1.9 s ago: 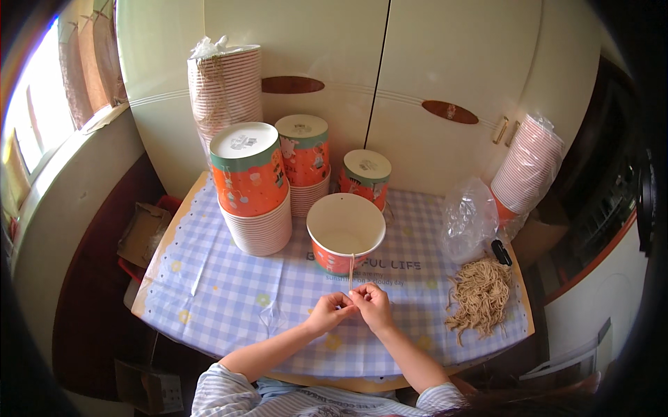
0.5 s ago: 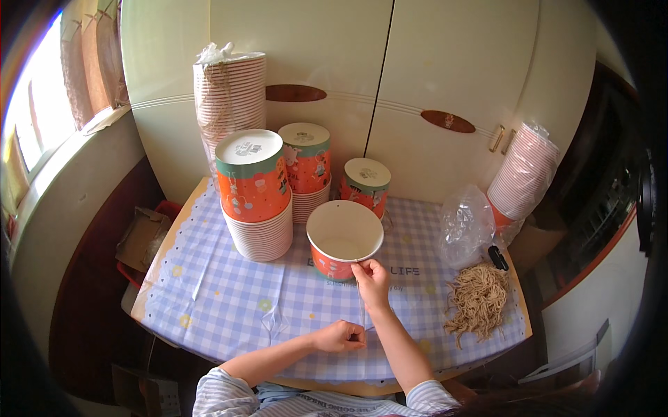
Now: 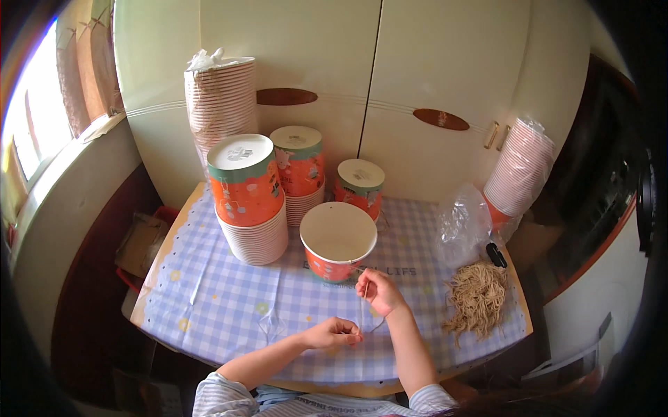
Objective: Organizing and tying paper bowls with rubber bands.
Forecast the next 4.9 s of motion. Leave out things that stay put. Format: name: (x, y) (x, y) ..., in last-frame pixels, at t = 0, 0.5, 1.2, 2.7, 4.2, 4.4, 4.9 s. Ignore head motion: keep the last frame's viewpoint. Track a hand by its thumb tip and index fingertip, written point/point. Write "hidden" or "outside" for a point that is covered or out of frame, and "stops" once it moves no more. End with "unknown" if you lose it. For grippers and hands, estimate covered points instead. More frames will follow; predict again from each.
orange and green paper bowl: (338, 241) (365, 249) (367, 252) (388, 262) stops
tan string: (364, 300) (398, 285) (356, 243) (345, 259) (355, 300) (358, 303) (360, 304)
left hand: (357, 339)/(361, 341) (351, 322)/(355, 331) (317, 259)/(323, 262) (311, 226)/(316, 222) (356, 283)/(345, 280) stops
right hand: (369, 269)/(366, 281) (435, 256)/(420, 243) (391, 242)/(400, 214) (378, 293)/(373, 286) (376, 279)/(374, 275) (370, 279)/(366, 273) (369, 279)/(363, 274)

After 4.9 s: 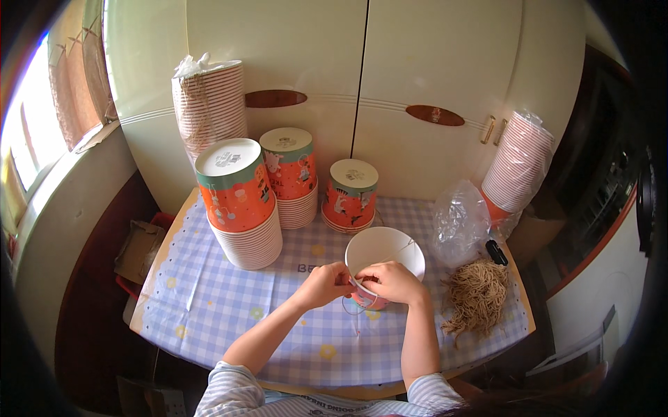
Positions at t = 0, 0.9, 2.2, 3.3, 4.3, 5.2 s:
tan string: (355, 308) (357, 306) (371, 268) (355, 276) stops
left hand: (353, 288)/(342, 284) (353, 283)/(340, 280) (366, 295)/(367, 280) (356, 280)/(357, 278) (352, 273)/(352, 272) (348, 277)/(348, 270)
right hand: (364, 283)/(358, 277) (363, 282)/(358, 278) (382, 256)/(382, 258) (359, 277)/(357, 269) (358, 278)/(360, 273) (363, 278)/(364, 272)

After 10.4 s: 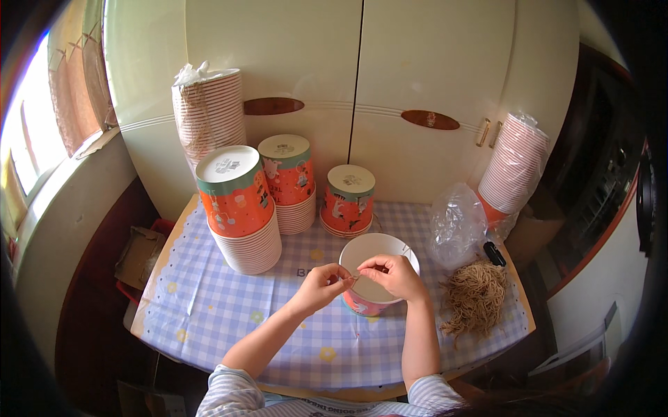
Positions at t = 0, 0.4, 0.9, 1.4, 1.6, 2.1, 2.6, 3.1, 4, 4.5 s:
tan string: (355, 276) (350, 275) (341, 280) (349, 270) stops
left hand: (353, 283)/(351, 280) (342, 271)/(341, 271) (331, 265)/(328, 263) (344, 278)/(344, 270) (344, 275)/(345, 271) (343, 274)/(342, 269) (342, 273)/(336, 270) (343, 275)/(341, 270) (338, 268)/(337, 265) (341, 269)/(338, 266)
right hand: (363, 271)/(361, 269) (361, 274)/(357, 272) (353, 274)/(352, 273) (355, 267)/(353, 268) (355, 266)/(352, 266) (354, 266)/(350, 266) (352, 268)/(350, 267) (352, 268)/(349, 268) (349, 272)/(350, 272) (344, 275)/(345, 269)

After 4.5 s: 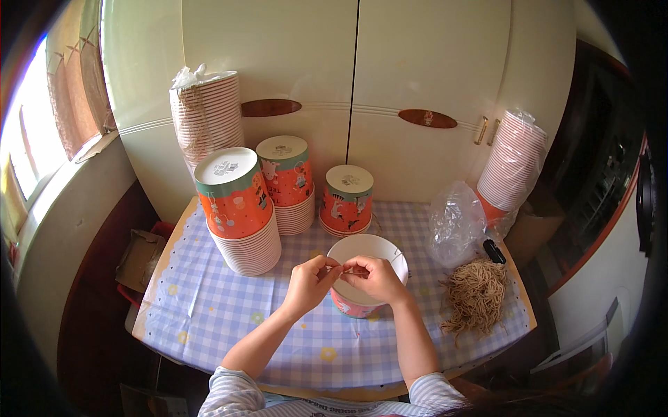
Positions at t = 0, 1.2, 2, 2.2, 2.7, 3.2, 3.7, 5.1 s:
tan string: (344, 270) (346, 271) (344, 271) (343, 272) (347, 273) (360, 273) (331, 305) (373, 284)
left hand: (339, 269)/(336, 266) (339, 273)/(336, 272) (335, 275)/(334, 271) (339, 276)/(337, 266) (342, 279)/(338, 275) (342, 283)/(338, 279) (325, 301)/(323, 299) (328, 306)/(331, 306)
right hand: (342, 275)/(343, 269) (351, 265)/(352, 266) (352, 263)/(353, 264) (350, 267)/(351, 264) (352, 266)/(357, 256) (377, 267)/(378, 261) (335, 313)/(336, 314) (340, 319)/(339, 315)

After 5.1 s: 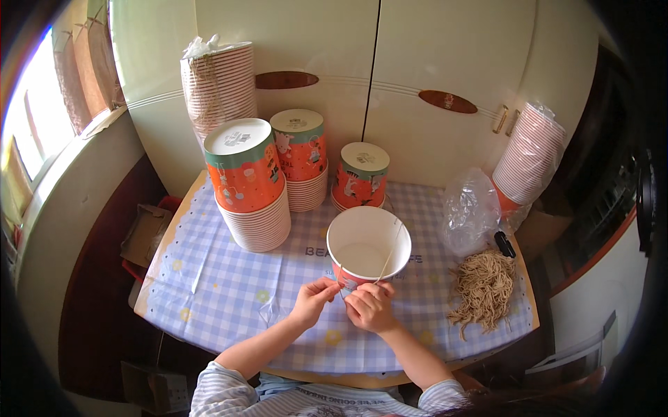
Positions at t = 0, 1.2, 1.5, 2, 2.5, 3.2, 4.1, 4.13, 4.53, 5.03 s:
orange and green paper bowl: (368, 248) (354, 242) (353, 242) (352, 242) (358, 244) (364, 246) (352, 258) (353, 259) (356, 250) (381, 158)
tan string: (384, 267) (375, 278) (377, 258) (377, 257) (380, 255) (386, 258) (347, 276) (347, 278) (378, 254) hidden
left hand: (336, 287)/(340, 287) (341, 286)/(336, 284) (341, 285)/(333, 283) (335, 280)/(332, 279) (330, 273)/(328, 270) (329, 269)/(327, 266) (322, 263)/(323, 252) (322, 262)/(323, 250) (322, 234)/(320, 214) (342, 245)/(336, 232)
right hand: (348, 301)/(347, 298) (346, 296)/(349, 299) (342, 297)/(348, 304) (339, 299)/(343, 303) (338, 303)/(338, 303) (340, 300)/(344, 299) (369, 306)/(375, 287) (371, 306)/(376, 286) (391, 279)/(394, 266) (422, 143)/(423, 141)

